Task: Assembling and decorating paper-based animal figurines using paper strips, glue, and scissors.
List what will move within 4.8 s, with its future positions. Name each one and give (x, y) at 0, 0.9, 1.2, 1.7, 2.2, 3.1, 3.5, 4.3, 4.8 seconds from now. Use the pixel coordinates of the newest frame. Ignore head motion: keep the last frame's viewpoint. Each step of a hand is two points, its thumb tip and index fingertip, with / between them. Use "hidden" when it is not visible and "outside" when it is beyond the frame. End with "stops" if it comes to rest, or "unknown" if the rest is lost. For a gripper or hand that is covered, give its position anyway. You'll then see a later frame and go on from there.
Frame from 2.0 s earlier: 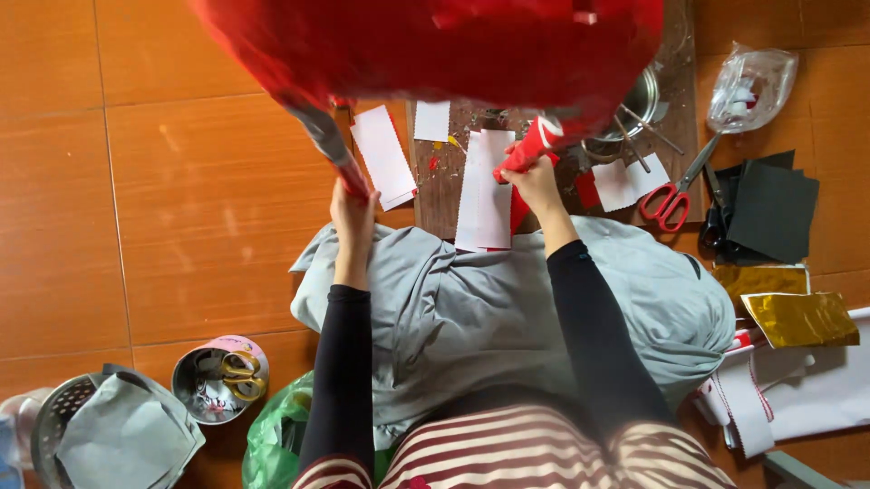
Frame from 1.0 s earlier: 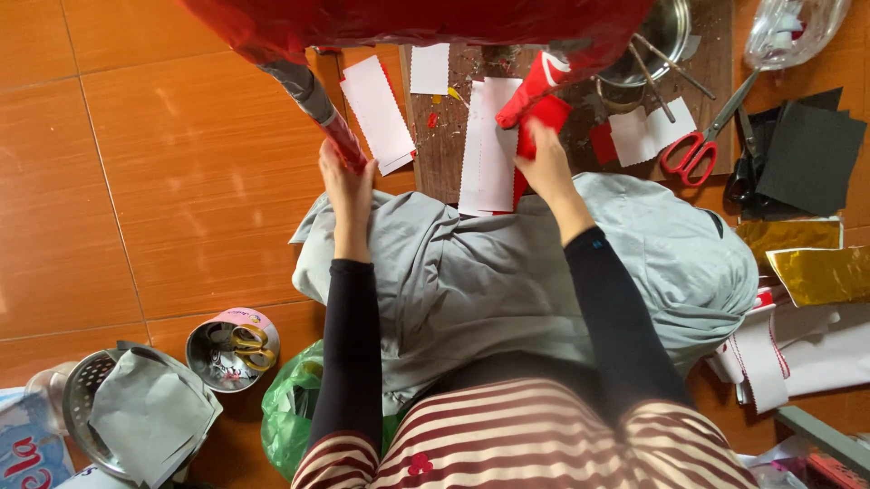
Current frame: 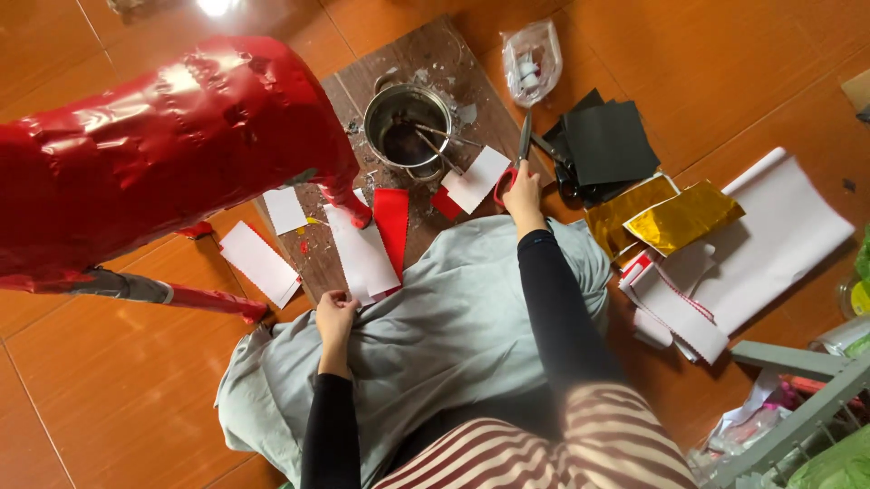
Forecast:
red-handled scissors: (521, 163) (464, 243) (480, 221) (480, 222) (468, 237) (606, 228) (542, 337) (521, 335) (535, 343)
long red-and-white paper strip: (356, 250) (356, 250) (356, 250) (356, 235) (315, 260) (514, 258) (520, 239) (539, 259) (546, 254)
left hand: (356, 297)/(343, 292) (349, 292)/(348, 291) (357, 264)/(348, 261) (368, 262)/(338, 256) (336, 275)/(344, 274) (448, 284)/(446, 278) (464, 269)/(465, 258) (478, 294)/(478, 281) (467, 300)/(469, 301)
right hand: (507, 189)/(521, 157) (478, 270)/(456, 241) (484, 233)/(474, 207) (481, 235)/(473, 209) (462, 264)/(461, 223) (584, 250)/(596, 225) (544, 354)/(539, 345) (512, 348)/(514, 341) (521, 358)/(529, 339)

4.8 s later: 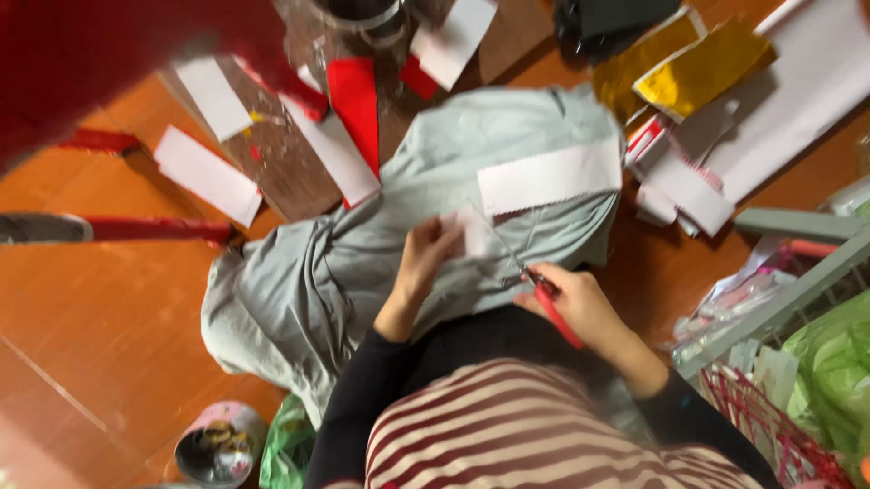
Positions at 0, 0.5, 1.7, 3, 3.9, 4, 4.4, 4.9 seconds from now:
red-handled scissors: (533, 278) (545, 190) (566, 1) (572, 69) stops
long red-and-white paper strip: (549, 177) (588, 179) (511, 26) stops
small red-and-white paper piece: (469, 234) (472, 317) (451, 320) (323, 285) (325, 288) (327, 289) (328, 283) (314, 242)
thin wooden glue brush: (427, 20) (427, 20) (427, 20) outside outside (423, 12) outside (447, 100)
left hand: (459, 229)/(461, 230) (468, 314)/(467, 312) (448, 319)/(453, 315) (312, 272)/(324, 270) (311, 278)/(323, 273) (313, 278)/(323, 273) (313, 277)/(324, 271) (300, 250)/(307, 242)
right hand: (517, 295)/(527, 273) (560, 211)/(556, 182) (547, 23)/(564, 3) (445, 7)/(441, 7) outside (449, 13)/(448, 4) (436, 40)/(438, 39) (490, 137)/(478, 132)

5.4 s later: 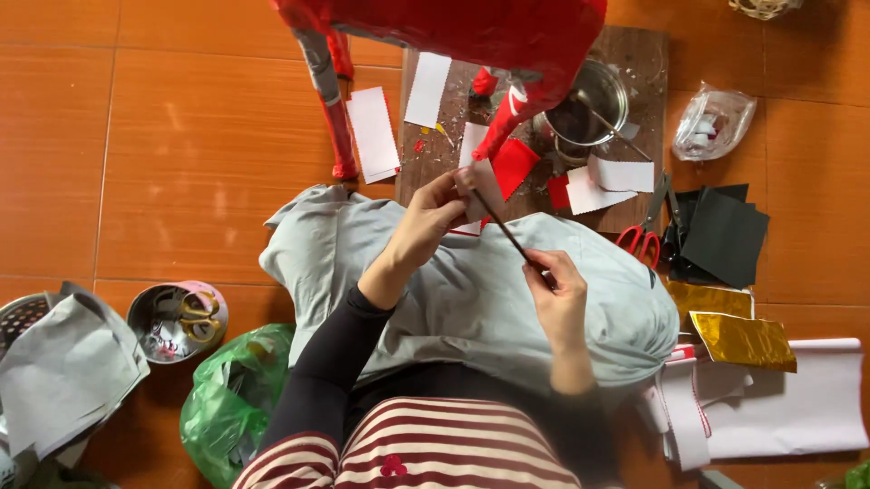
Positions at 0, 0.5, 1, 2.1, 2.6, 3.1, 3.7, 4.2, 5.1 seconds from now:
small red-and-white paper piece: (478, 190) (463, 190) (457, 179) (468, 194) (462, 184) (462, 200) (417, 176) (324, 48) (323, 28)
thin wooden glue brush: (503, 227) (511, 214) (503, 248) (497, 216) (517, 244) (601, 139) hidden hidden hidden
left hand: (464, 201)/(477, 177) (454, 208)/(461, 171) (433, 178)/(451, 165) (446, 191)/(463, 180) (432, 175)/(454, 160) (441, 193)/(459, 177) (403, 174)/(417, 139) (327, 95)/(243, 40) (310, 23)/outside
right hand: (525, 265)/(528, 251) (533, 258)/(537, 245) (528, 276)/(526, 263) (527, 254)/(530, 241) (540, 272)/(536, 258) (601, 198)/(605, 184) (438, 198)/(414, 187) (323, 43)/(336, 44) (327, 16)/(342, 15)

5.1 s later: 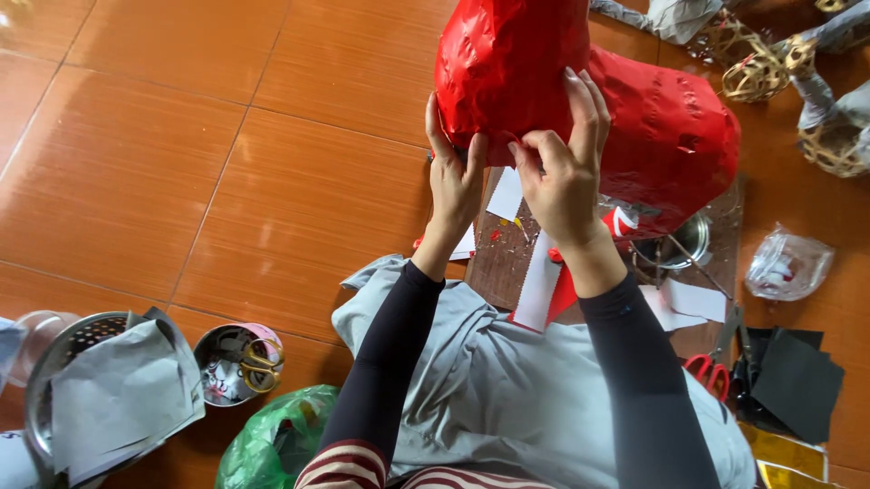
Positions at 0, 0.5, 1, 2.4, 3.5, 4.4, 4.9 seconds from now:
red paper animal figurine: (585, 109) (585, 109) (586, 111) (601, 114) (605, 112) (582, 110) (648, 141)
left hand: (480, 135)/(429, 95) (481, 133)/(443, 97) (483, 131)/(449, 96) (491, 146)/(463, 103) (486, 139)/(464, 103) (395, 223)/(386, 217) (406, 220)/(404, 221)
right hand: (511, 138)/(531, 142) (529, 134)/(548, 125) (501, 177)/(492, 157) (530, 143)/(527, 124) (468, 129)/(467, 81) (424, 139)/(439, 121) (525, 265)/(527, 245)

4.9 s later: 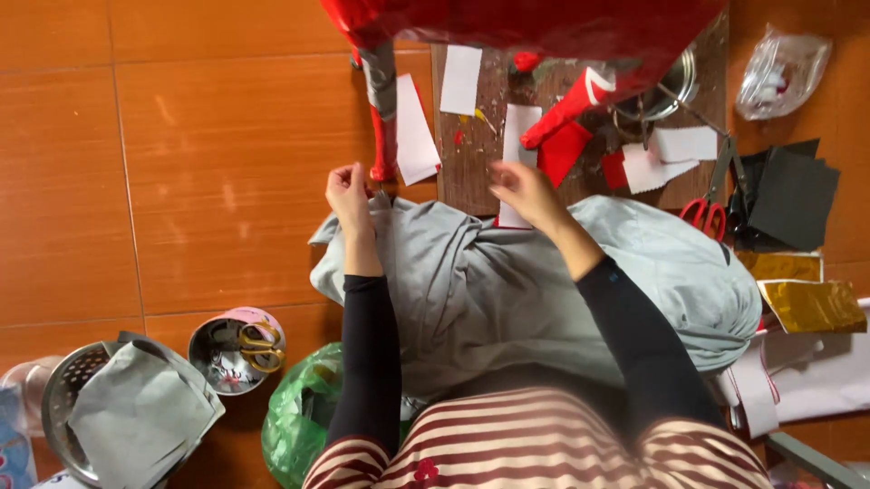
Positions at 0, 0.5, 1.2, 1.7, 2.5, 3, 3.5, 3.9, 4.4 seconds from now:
long red-and-white paper strip: (684, 144) (684, 144) (618, 150) (471, 181) (467, 178) (468, 177) (467, 162) (471, 163) (473, 185)
thin wooden glue brush: (643, 122) (643, 122) (643, 122) (651, 107) (531, 213) (498, 167) (511, 187) (513, 253) (683, 93)
left hand: (358, 165)/(357, 167) (473, 180)/(475, 171) (463, 182)/(483, 194) (469, 203)/(470, 189) (469, 201)/(470, 188) (465, 203)/(471, 200) (458, 183)/(470, 183) (463, 179)/(473, 181) (456, 176)/(477, 177)
right hand: (494, 189)/(493, 166) (550, 205)/(549, 191) (547, 209)/(536, 197) (613, 143)/(637, 119) (568, 256)/(562, 240) (519, 207)/(510, 183) (544, 237)/(538, 219) (534, 289)/(525, 270) (662, 138)/(662, 126)

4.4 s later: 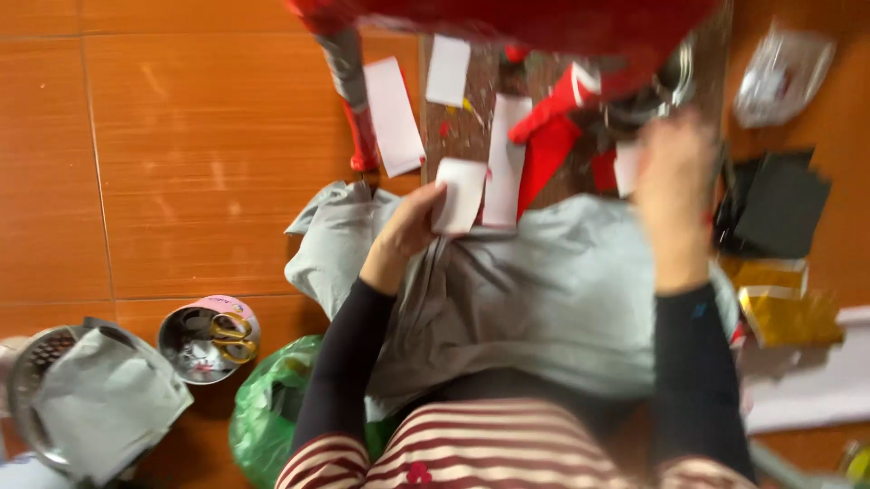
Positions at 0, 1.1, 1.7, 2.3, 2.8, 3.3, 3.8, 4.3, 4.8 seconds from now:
red paper animal figurine: (523, 24) outside outside outside outside outside outside outside outside
long red-and-white paper strip: (459, 196) (349, 83) (337, 70) (330, 105) (350, 88) (367, 69) (349, 71) (329, 80) (337, 83)
thin wooden glue brush: (669, 109) (575, 139) stops
left hand: (444, 184)/(465, 185) (379, 110)/(343, 74) (383, 106)/(367, 86) (332, 125)/(329, 130) (375, 111)/(349, 80) (394, 81)/(369, 69) (386, 78)/(377, 77) (375, 110)/(311, 34) (342, 100)/(356, 79)
right hand: (649, 150)/(649, 139) (377, 71)/(374, 55) (355, 101)/(356, 64) (359, 108)/(376, 54) (390, 111)/(391, 94) (408, 82)/(404, 80) (346, 86)/(366, 49) (348, 86)/(338, 44) (317, 143)/(326, 135)

